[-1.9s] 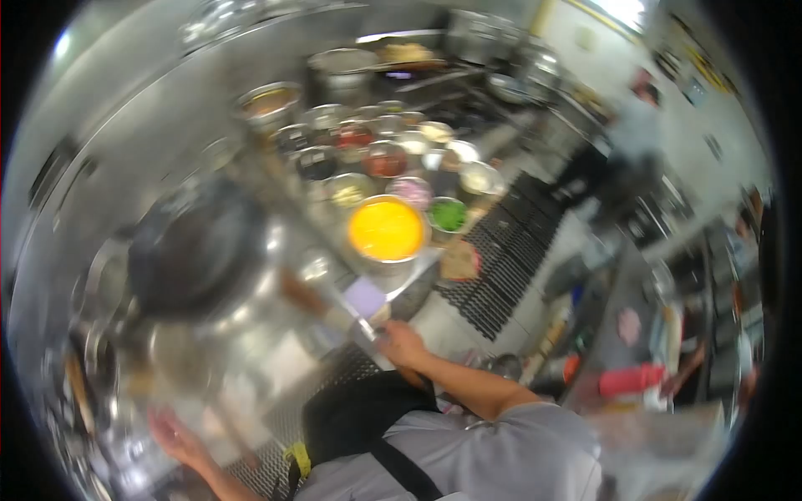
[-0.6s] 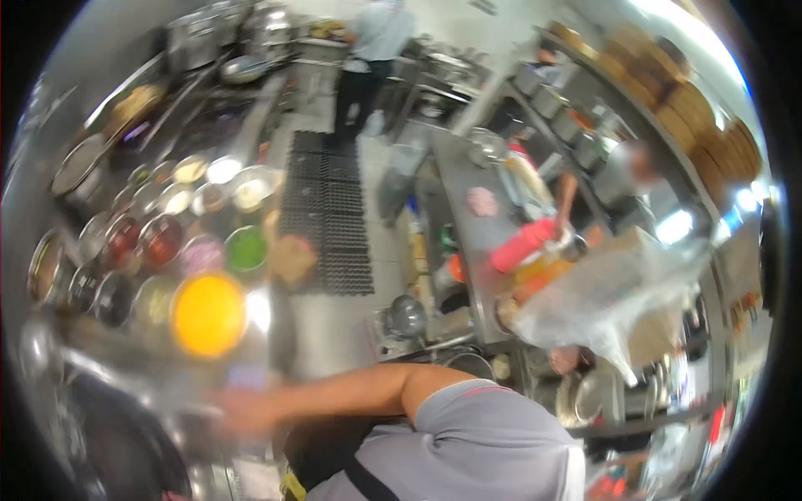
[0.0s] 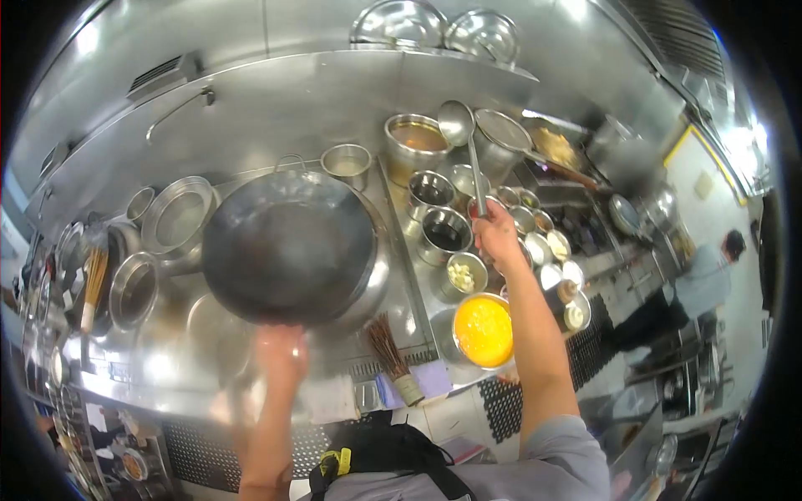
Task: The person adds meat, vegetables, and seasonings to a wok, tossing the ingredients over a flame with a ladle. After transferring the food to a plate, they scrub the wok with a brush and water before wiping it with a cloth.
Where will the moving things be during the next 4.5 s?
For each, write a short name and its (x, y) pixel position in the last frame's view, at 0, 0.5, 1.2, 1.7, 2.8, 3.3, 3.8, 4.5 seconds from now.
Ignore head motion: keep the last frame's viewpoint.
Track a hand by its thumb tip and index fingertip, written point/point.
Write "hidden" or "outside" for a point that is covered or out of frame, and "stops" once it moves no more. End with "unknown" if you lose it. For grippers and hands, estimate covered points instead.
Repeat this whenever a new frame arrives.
steel ladle with wooden handle: (472, 160) (451, 157) (339, 221) (319, 298) (320, 307) stops
left hand: (299, 338)/(298, 329) (296, 341)/(294, 332) (293, 347)/(291, 340) (299, 342)/(299, 333) (294, 353)/(292, 334) (294, 357)/(291, 335) (270, 441)/(255, 430) outside/(315, 500)
right hand: (476, 224)/(479, 201) (460, 175)/(458, 176) (363, 317)/(366, 279) (363, 367)/(364, 341) (400, 399)/(399, 388) (521, 252)/(520, 249) (514, 224)/(519, 222) (511, 222)/(508, 220)

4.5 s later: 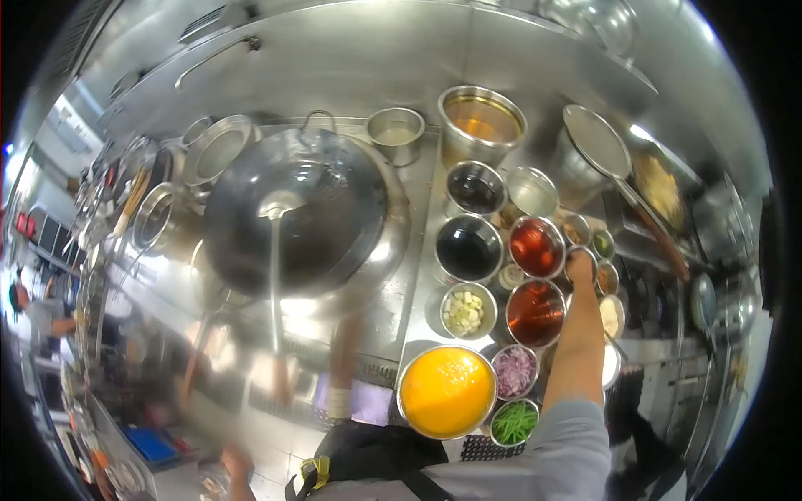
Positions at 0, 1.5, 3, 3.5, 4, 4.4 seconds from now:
steel ladle with wooden handle: (276, 291) (276, 291) (276, 291) (276, 291) (270, 277) (313, 291)
small steel bowl: hidden (125, 475) (115, 472) (92, 455) (94, 349) (173, 243)
meat pieces with red strips: hidden (125, 475) (127, 473) (104, 452) (137, 322) (217, 225)
left hand: (239, 448)/(233, 442) (251, 474)/(247, 468) (134, 487)/(135, 491) (116, 465)/(114, 465) (125, 347)/(130, 344) (195, 235)/(186, 217)
right hand: (569, 259)/(568, 255) (243, 232)/(247, 211) (298, 397)/(304, 398) (296, 400)/(304, 402) (200, 391)/(197, 370) (273, 403)/(276, 375)

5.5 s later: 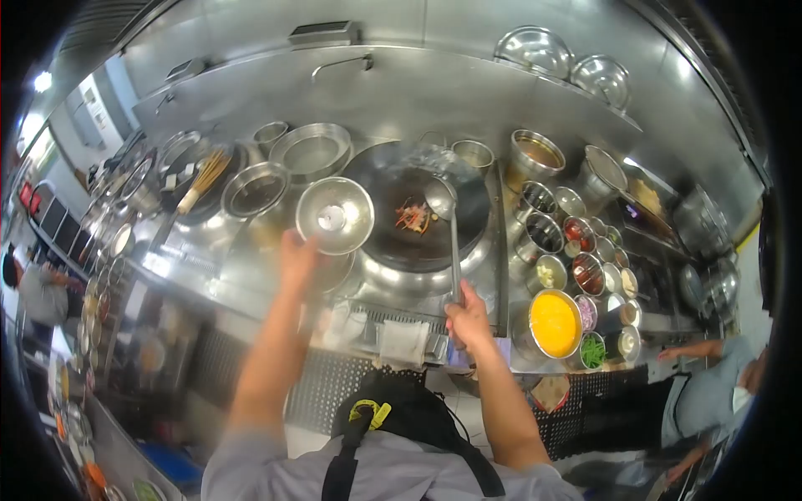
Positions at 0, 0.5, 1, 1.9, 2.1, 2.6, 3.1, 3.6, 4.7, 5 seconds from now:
steel ladle with wooden handle: (454, 248) (453, 234) (470, 199) (435, 231) (429, 246) (434, 252) (454, 242) (448, 219) (428, 258) (474, 220)
small steel bowl: (335, 215) (164, 384) (125, 450) (107, 449) stops
left hand: (315, 237)/(306, 235) (171, 401)/(173, 405) (140, 457)/(141, 458) (387, 371)/(382, 356) (385, 372)/(382, 363) (367, 378)/(366, 374) (369, 383)/(364, 377) (353, 378)/(353, 375) (317, 401)/(317, 403) (304, 420)/(304, 419)
right hand: (450, 307)/(462, 282) (435, 306)/(443, 275) (433, 257)/(442, 236) (435, 275)/(444, 245) (445, 294)/(448, 266) (426, 319)/(436, 285) (445, 291)/(453, 261) (442, 260)/(451, 236) (429, 329)/(430, 292) (449, 276)/(462, 250)

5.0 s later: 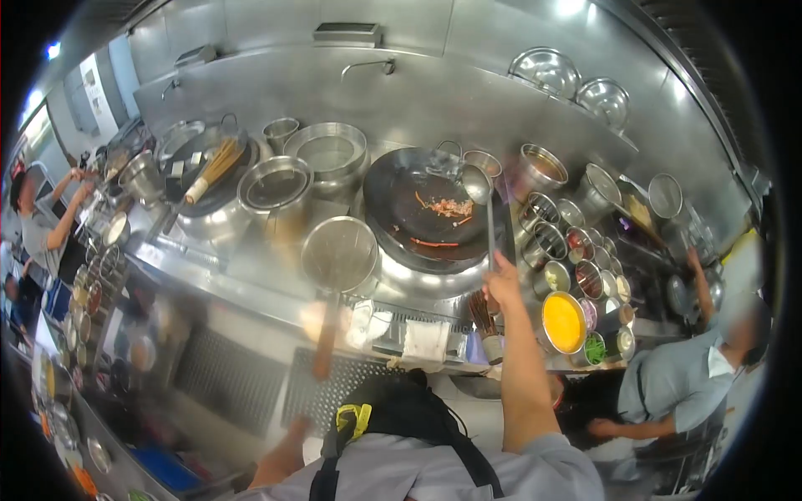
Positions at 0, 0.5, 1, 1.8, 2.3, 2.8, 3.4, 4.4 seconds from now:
steel ladle with wooden handle: (490, 229) (460, 253) (482, 242) (460, 227) (462, 247) (495, 231) (461, 253) (489, 229)
left hand: (314, 425)/(313, 424) (317, 408)/(314, 408) (310, 402)/(310, 405) (308, 401)/(308, 405) (309, 410)/(309, 408) (314, 416)/(312, 414) (311, 425)/(309, 424) (317, 414)/(316, 413)
right hand: (482, 278)/(492, 255) (464, 299)/(469, 276) (479, 295)/(488, 271) (464, 275)/(470, 249) (470, 300)/(476, 273) (491, 282)/(495, 257) (462, 299)/(466, 274) (477, 273)/(487, 253)

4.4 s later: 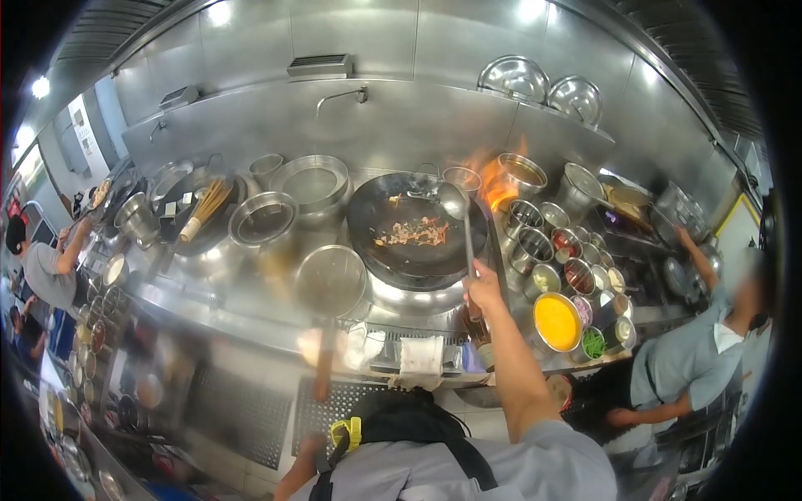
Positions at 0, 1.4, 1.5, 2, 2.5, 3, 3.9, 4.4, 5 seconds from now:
steel ladle with wooden handle: (469, 240) (425, 232) (426, 254) (457, 221) (444, 267) (460, 222) (466, 257) (451, 257) (441, 256)
left hand: (324, 437)/(324, 436) (333, 424)/(330, 427) (335, 423)/(333, 425) (333, 426)/(333, 428) (329, 434)/(330, 434) (330, 441)/(329, 443) (346, 444)/(347, 445) outside/(200, 500) outside
right hand: (462, 284)/(470, 263) (446, 280)/(444, 256) (461, 310)/(455, 281) (456, 271)/(463, 251) (464, 310)/(461, 283) (464, 270)/(466, 248) (490, 304)/(485, 282) (477, 294)/(471, 272) (475, 295)/(468, 272)

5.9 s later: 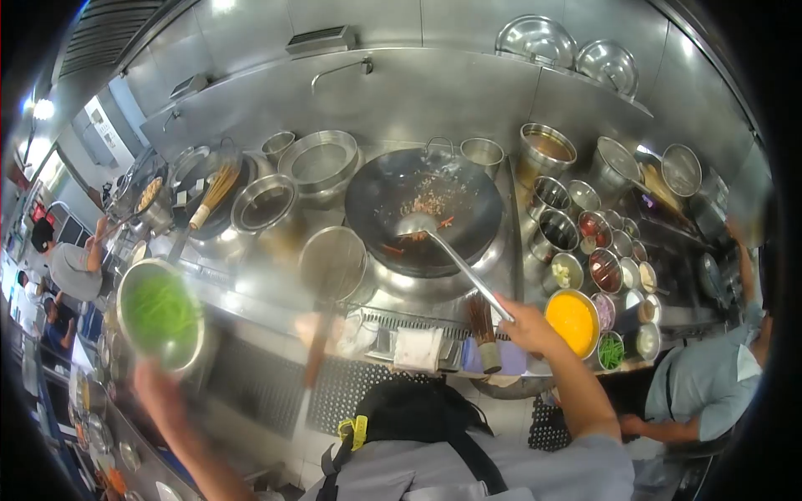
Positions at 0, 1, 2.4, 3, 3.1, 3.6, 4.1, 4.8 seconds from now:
steel ladle with wooden handle: (460, 264) (477, 265) (459, 256) stops
steel mixing bowl: (160, 317) (392, 148) (123, 495) hidden hidden hidden hidden (147, 476)
green vegetable strips: (160, 316) (418, 227) stops
crumpled white cloth: (352, 337) (352, 337) (352, 337) (352, 337) (350, 337) (358, 334) (363, 336) (318, 337)
dark sauce squeeze bottle: (637, 314) (637, 314) (637, 314) (637, 314) (637, 314) (637, 314) (698, 328) (495, 251)
left hand: (153, 356)/(152, 348) (356, 175)/(352, 180) outside/(118, 495) (302, 365)/(304, 349) (333, 357)/(329, 331) (358, 352)/(349, 314) (355, 348)/(349, 316) (307, 340)/(323, 324)
right hand: (500, 323)/(494, 290) (483, 348)/(495, 319) (232, 416)/(229, 404) (384, 415)/(387, 410) (425, 420)/(426, 411) (635, 341)/(660, 346) (699, 316)/(724, 313) (495, 270)/(500, 230)

